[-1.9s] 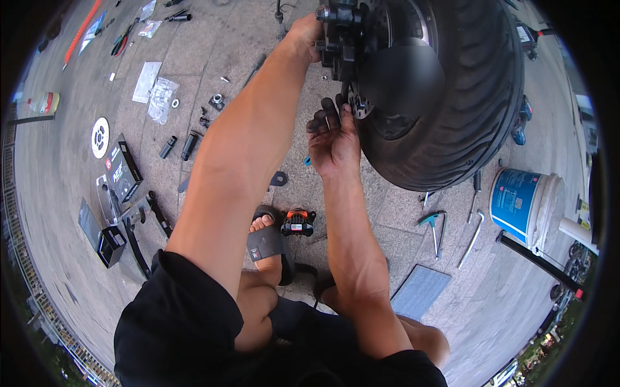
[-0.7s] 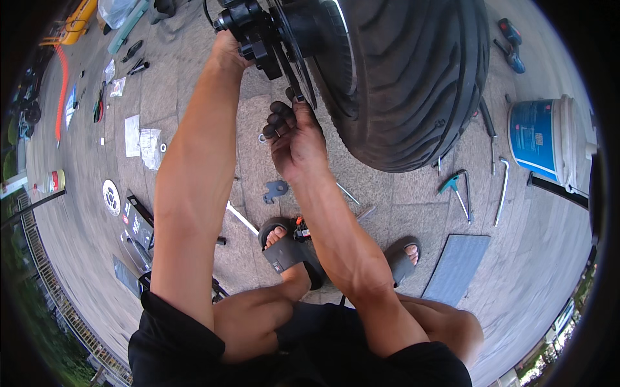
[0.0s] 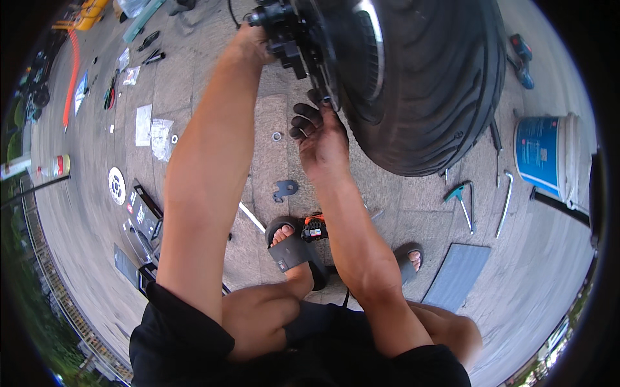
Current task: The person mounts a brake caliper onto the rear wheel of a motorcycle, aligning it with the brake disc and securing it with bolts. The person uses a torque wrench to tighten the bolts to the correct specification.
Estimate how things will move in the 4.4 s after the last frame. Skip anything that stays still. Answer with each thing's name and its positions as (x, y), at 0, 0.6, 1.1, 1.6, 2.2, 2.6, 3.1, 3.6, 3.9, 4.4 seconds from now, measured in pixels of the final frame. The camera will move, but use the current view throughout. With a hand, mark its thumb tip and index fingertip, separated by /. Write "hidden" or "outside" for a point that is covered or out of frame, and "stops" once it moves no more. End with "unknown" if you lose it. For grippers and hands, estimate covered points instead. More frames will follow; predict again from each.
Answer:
left hand: outside/(290, 1) outside outside outside/(282, 1) (261, 0)/(283, 6) (281, 12)/(307, 17) (273, 5)/(302, 11) (270, 5)/(301, 15) (272, 3)/(292, 14) (277, 8)/(285, 12)
right hand: (324, 104)/(311, 98) (330, 102)/(319, 96) (324, 100)/(314, 97) (323, 102)/(312, 99) (318, 100)/(307, 97) (326, 98)/(312, 98) (321, 99)/(309, 97) (316, 102)/(302, 102) (316, 103)/(299, 104) (313, 98)/(304, 91)

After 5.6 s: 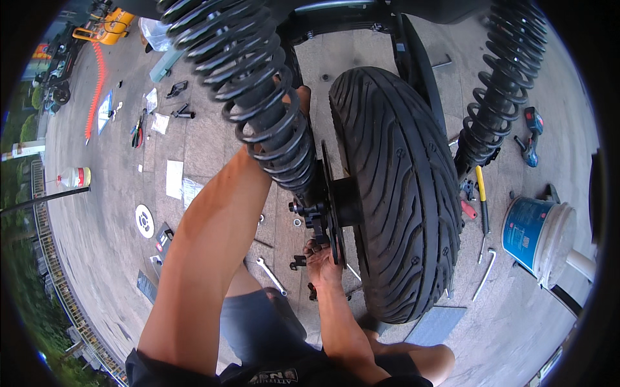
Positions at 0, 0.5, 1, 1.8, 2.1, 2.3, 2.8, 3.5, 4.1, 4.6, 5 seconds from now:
black caliper mounting bracket: (324, 235) (329, 241) (321, 246) (323, 234) (323, 216) (322, 217) (316, 212) (340, 208) (348, 212) (351, 213) (355, 212)
left hand: (304, 92)/(292, 87) (303, 91)/(288, 89) (296, 79)/(291, 81) (309, 75)/(307, 81) (293, 122)/(312, 126) (295, 142)/(317, 148) (299, 151)/(311, 146) (316, 141)/(334, 139) (321, 138)/(340, 130) (322, 139)/(341, 134) (328, 139)/(352, 137)
right hand: (337, 246)/(319, 239) (338, 239)/(326, 233) (339, 264)/(324, 251) (341, 251)/(328, 234) (337, 238)/(326, 223) (335, 235)/(329, 219) (330, 223)/(319, 213) (346, 214)/(338, 203) (350, 220)/(345, 209) (351, 223)/(346, 205) (354, 220)/(351, 207)

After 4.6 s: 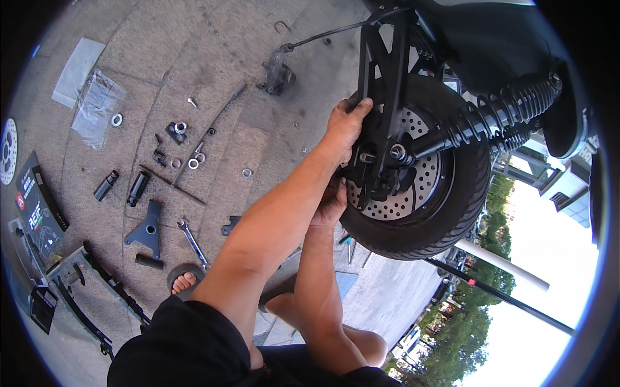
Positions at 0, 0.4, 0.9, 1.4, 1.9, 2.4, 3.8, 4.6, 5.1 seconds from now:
left hand: (371, 99)/(367, 102) (376, 102)/(375, 108) (370, 96)/(369, 105) (387, 119)/(372, 133) (381, 107)/(390, 135) (370, 97)/(389, 127) (361, 91)/(365, 111) (362, 90)/(358, 99) (359, 92)/(360, 108)
right hand: (345, 182)/(335, 164) (343, 181)/(336, 167) (346, 187)/(340, 177) (350, 188)/(341, 183) (347, 188)/(338, 184) (337, 182)/(330, 180) (335, 189)/(328, 182) stops

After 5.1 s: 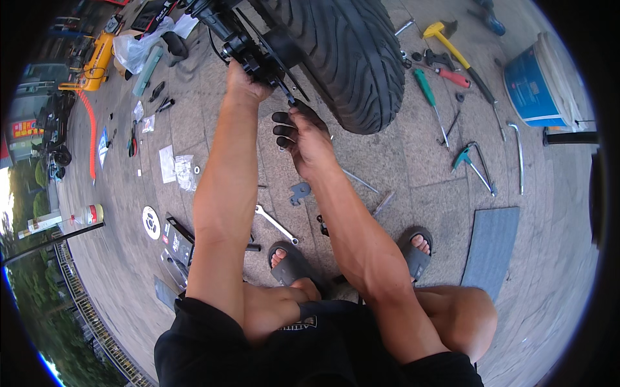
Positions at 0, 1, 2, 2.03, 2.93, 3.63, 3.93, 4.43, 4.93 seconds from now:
black caliper mounting bracket: (286, 91) (298, 88) (296, 95) (296, 97) (297, 92) (289, 95) stops
left hand: (243, 44)/(259, 47) (253, 43)/(279, 39) (261, 39)/(286, 49) (261, 38)/(287, 49) (262, 39)/(297, 46) (263, 38)/(295, 40) (263, 39)/(299, 38) (258, 38)/(290, 35) (259, 36)/(289, 28)
right hand: (292, 111)/(287, 108) (316, 99)/(306, 99) (320, 96)/(316, 93) (320, 96)/(316, 93) (325, 98)/(321, 95) (309, 95)/(308, 93) (321, 97)/(316, 95) (319, 101)/(314, 101) (333, 233)/(369, 215)

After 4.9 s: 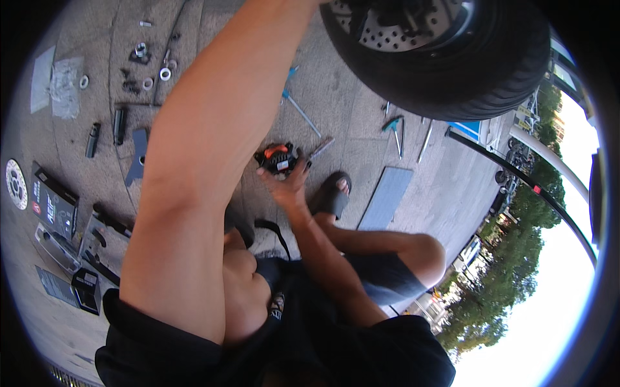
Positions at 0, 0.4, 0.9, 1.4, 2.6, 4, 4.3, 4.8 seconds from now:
black and orange brake caliper: (278, 160) (323, 159) (456, 110) (473, 154) (461, 142) (487, 204) (444, 165) (457, 158)
left hand: outside outside outside outside (401, 107)/(378, 63) (400, 127)/(384, 73) (362, 69)/(366, 70) (394, 102)/(375, 54)
right hand: (261, 172)/(300, 155) (285, 163)/(312, 141) (350, 85)/(418, 90) (331, 119)/(399, 102) (332, 108)/(363, 83) (405, 172)/(371, 100) (383, 135)/(344, 93) (371, 114)/(382, 80)

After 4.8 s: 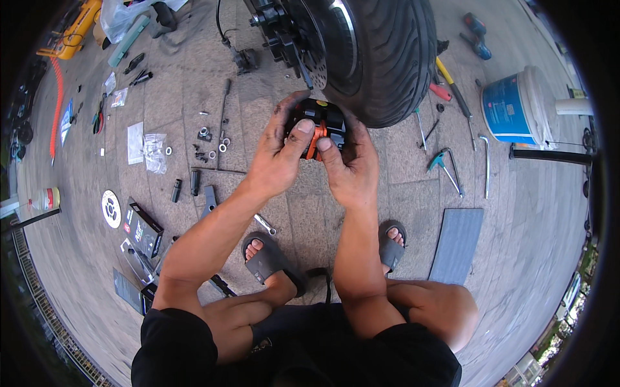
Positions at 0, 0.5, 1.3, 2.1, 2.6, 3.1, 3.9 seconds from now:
left hand: (314, 121)/(306, 94) (309, 125)/(298, 94) (317, 134)/(300, 97) (312, 124)/(303, 92) (295, 105)/(302, 101) (310, 140)/(298, 102) (307, 158)/(286, 99)
right hand: (322, 140)/(338, 111) (325, 131)/(335, 108) (326, 126)/(333, 107) (322, 134)/(336, 105) (307, 157)/(332, 101) (314, 155)/(333, 104) (307, 138)/(315, 107)

